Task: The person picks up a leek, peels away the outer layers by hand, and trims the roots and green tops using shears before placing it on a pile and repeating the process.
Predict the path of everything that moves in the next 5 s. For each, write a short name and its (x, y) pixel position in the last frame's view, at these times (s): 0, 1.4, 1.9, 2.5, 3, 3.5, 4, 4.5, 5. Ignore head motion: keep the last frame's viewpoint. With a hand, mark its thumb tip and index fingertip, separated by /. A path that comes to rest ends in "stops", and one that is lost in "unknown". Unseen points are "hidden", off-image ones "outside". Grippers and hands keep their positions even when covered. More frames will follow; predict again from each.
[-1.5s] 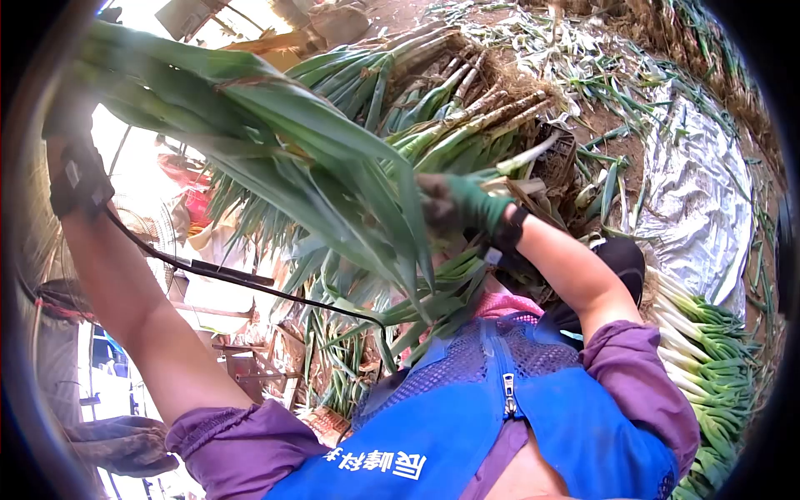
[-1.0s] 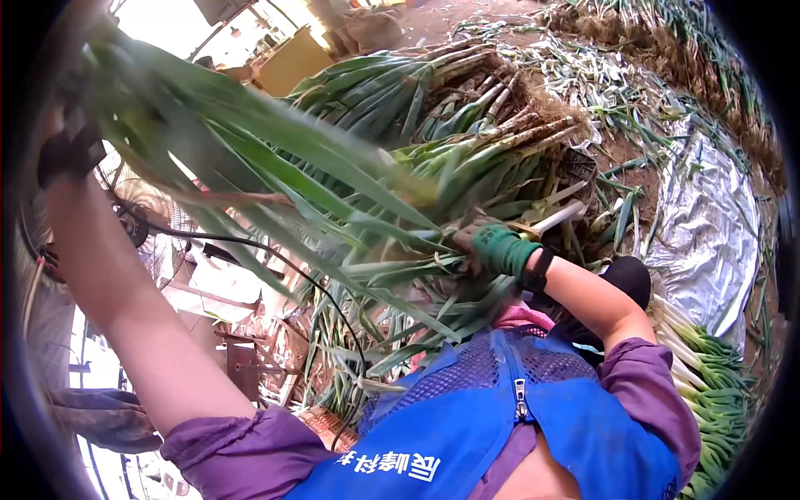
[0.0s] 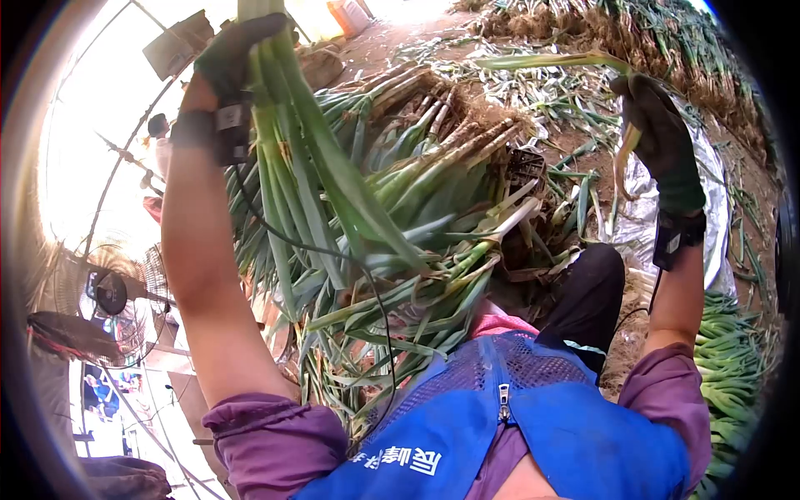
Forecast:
bunch of leeks: (288, 106) (289, 25) (601, 186) hidden outside hidden hidden hidden hidden
bunch of leeks: (456, 269) (456, 269) (456, 269) (456, 269) (483, 234) (493, 220) (472, 227) (488, 246) (484, 251)
left hand: (281, 14)/(291, 21) (385, 23)/outside (585, 156)/(622, 164) (561, 221)/(571, 188) (501, 243)/(495, 230) (505, 221)/(502, 216) (487, 206)/(484, 209) (488, 245)/(482, 242) (493, 231)/(487, 234)
right hand: (634, 111)/(626, 76) (526, 97)/(518, 51) (595, 259)/(603, 230) (693, 481)/(694, 493) (644, 489)/outside (714, 384)/(719, 385) (489, 263)/(485, 261) (504, 239)/(500, 238) (498, 264)/(497, 257)

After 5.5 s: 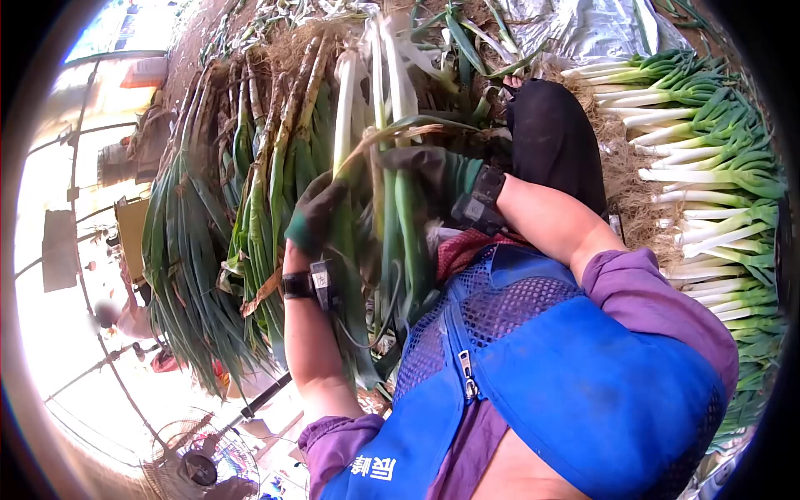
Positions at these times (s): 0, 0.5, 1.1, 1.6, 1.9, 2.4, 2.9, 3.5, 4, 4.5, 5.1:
bunch of leeks: (372, 194) (386, 194) (352, 188) (314, 202) (326, 223) (338, 275) (365, 248) (347, 263) (250, 266) (207, 324) (204, 289)
handful of leek skins and leaves: hidden (428, 97) (395, 82) (370, 107) (390, 126) (480, 7) (406, 81) (399, 52) (323, 249) (295, 229) (312, 284)
left hand: (342, 183)/(344, 174) (307, 162)/(335, 157) (324, 119)/(346, 117) (318, 173)/(328, 160) (329, 216)/(349, 178) (348, 283)/(359, 255) (387, 247)/(380, 230) (359, 263)/(360, 239) (239, 199)/(253, 181) (188, 215)/(204, 188) (151, 198)/(160, 192)
right hand: (391, 168)/(371, 167) (386, 156)/(373, 165) (358, 223)/(346, 220) (380, 70)/(380, 72) (328, 88)/(316, 79) outside (365, 47)/(363, 38) (369, 31)/(373, 23) (338, 290)/(331, 284) (283, 214)/(262, 229) (316, 295)/(257, 265)

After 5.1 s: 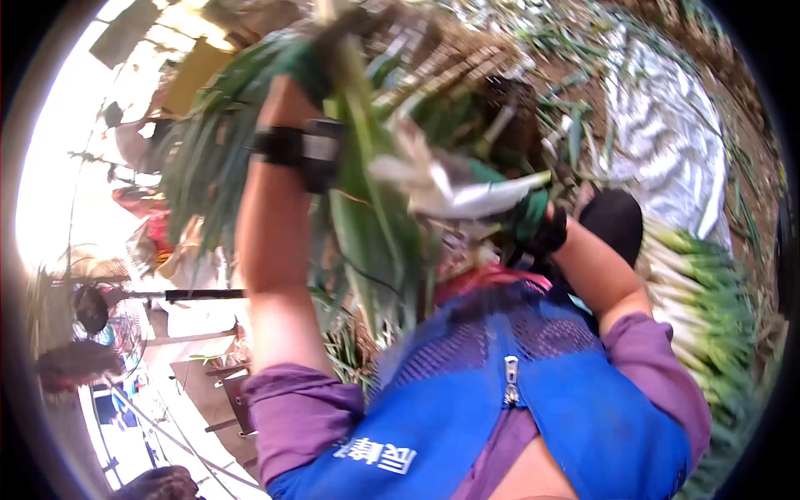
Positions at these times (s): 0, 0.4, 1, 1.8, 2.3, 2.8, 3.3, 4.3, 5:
bunch of leeks: (356, 112) (321, 110) (347, 115) (255, 160) (335, 112) (487, 125) (741, 90) (682, 410) hidden
handful of leek skins and leaves: (444, 194) (540, 200) (466, 164) (591, 207) outside hidden hidden hidden hidden
left hand: (355, 18)/(350, 25) (309, 31)/(304, 44) (312, 24)/(310, 32) (225, 96)/(232, 99) (347, 64)/(346, 61) (514, 138)/(526, 106) (493, 62)/(495, 28) (533, 260)/(534, 260) (561, 231)/(563, 241)
right hand: (435, 206)/(410, 142) (526, 193)/(514, 166) (467, 182)/(457, 172) (595, 236)/(581, 227) outside (490, 42)/(507, 41) unknown

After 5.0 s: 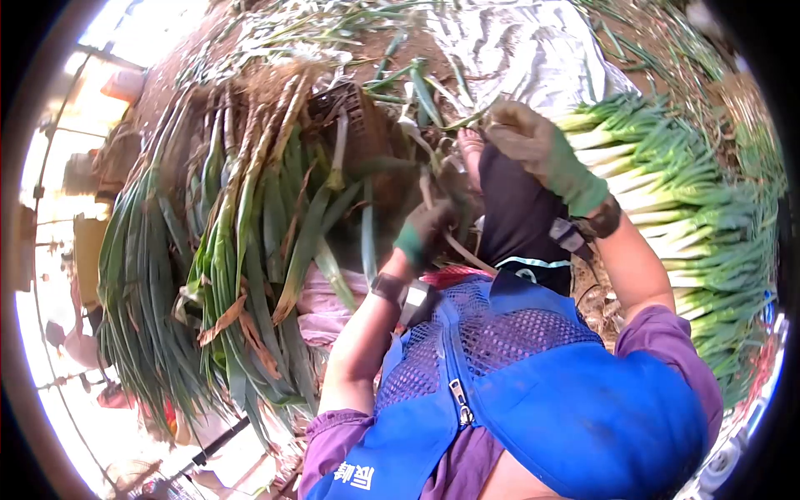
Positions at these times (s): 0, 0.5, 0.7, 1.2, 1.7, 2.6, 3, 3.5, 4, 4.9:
air blow gun with hose: (428, 190) (363, 192) (370, 199) (354, 177) (372, 179) (400, 224) (388, 202) (409, 242) (397, 242) (374, 186)
single leek: hidden hidden (228, 197) (226, 193) (317, 194) (354, 218) (356, 217) (354, 223) (346, 229) (363, 245)
left hand: (447, 212)/(456, 217) (417, 252)/(414, 251) (324, 215)/(313, 202) (235, 201)/(217, 198) (330, 190)/(307, 189) (345, 201)/(345, 211) (346, 202)/(329, 210) (352, 223)/(349, 225) (328, 224)/(328, 229) (293, 305)/(275, 296)
right hand: (497, 134)/(490, 117) (367, 218)/(377, 181) (386, 229)/(388, 186) (356, 207)/(367, 186) (381, 192)/(378, 200) (428, 259)/(430, 239) (405, 234)/(411, 215) (446, 278)/(447, 255) (431, 277)/(430, 249) (377, 205)/(383, 204)

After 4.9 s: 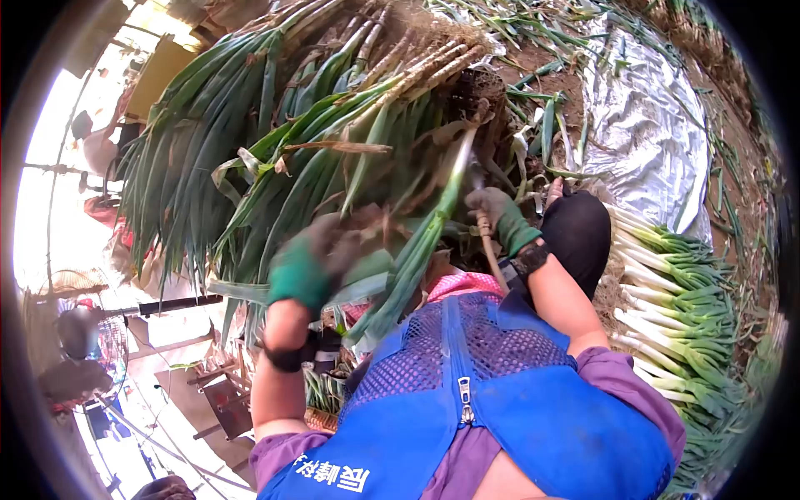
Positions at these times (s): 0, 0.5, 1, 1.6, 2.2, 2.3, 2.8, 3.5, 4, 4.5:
air blow gun with hose: (478, 181) (488, 192) (465, 245) (469, 248) (477, 198) (475, 183) (475, 188) (485, 189) (489, 190) (474, 220)
single leek: (435, 222) (423, 184) (424, 187) (431, 188) (430, 206) (429, 213) (426, 228) stops
single leek: hidden hidden hidden hidden hidden hidden (404, 109) (404, 109) (417, 154) (438, 179)
left hand: (357, 239)/(339, 218) (434, 202)/(430, 191) (434, 209)/(436, 198) (429, 180)/(438, 196) (444, 196)/(436, 202) (445, 206)/(428, 199) (436, 233)/(420, 223) (405, 130)/(395, 111) (390, 159)/(371, 153) (424, 183)/(415, 175)
right hand: (470, 198)/(474, 200) (487, 225)/(493, 223) (482, 300)/(482, 266) (475, 303)/(485, 271) (478, 243)/(491, 227) (474, 217)/(488, 205) (477, 223)/(490, 210) (481, 223)/(496, 211) (484, 222)/(500, 208) (478, 268)/(486, 251)

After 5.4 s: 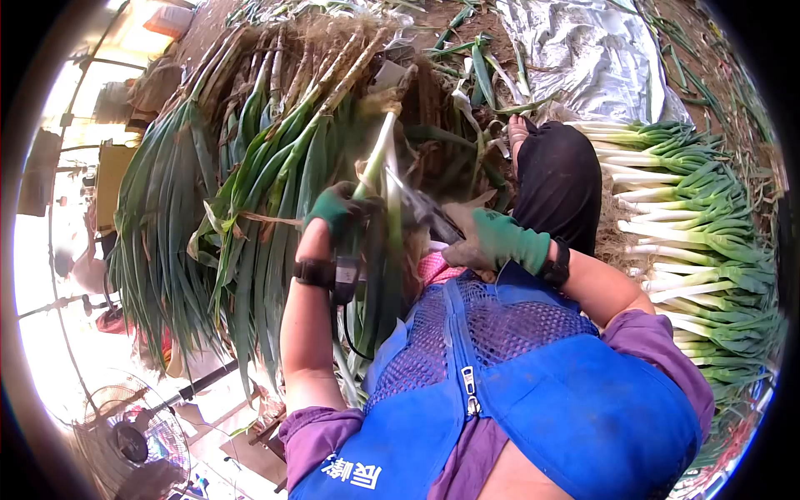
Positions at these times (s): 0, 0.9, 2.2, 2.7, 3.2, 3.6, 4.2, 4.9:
air blow gun with hose: (428, 212) (437, 195) (425, 207) (418, 139) (418, 131) (417, 129) (422, 164) (427, 183)
single leek: (360, 197) (376, 197) (363, 205) (389, 218) (390, 214) (395, 214) (393, 225) (393, 225)
single leek: (310, 131) (310, 131) (310, 131) (310, 131) (310, 131) (310, 131) (297, 143) (344, 173)
left hand: (379, 204)/(370, 194) (375, 205)/(357, 195) (373, 206)/(359, 204) (395, 232)/(378, 228) (399, 232)/(381, 229) (408, 235)/(386, 228) (303, 147)/(293, 136) (353, 185)/(338, 181)
right hand: (445, 251)/(453, 227) (456, 242)/(462, 219) (451, 251)/(453, 227) (416, 159)/(426, 159) (418, 152)/(432, 140) (420, 154)/(435, 145) (427, 192)/(437, 175) (436, 216)/(439, 200)

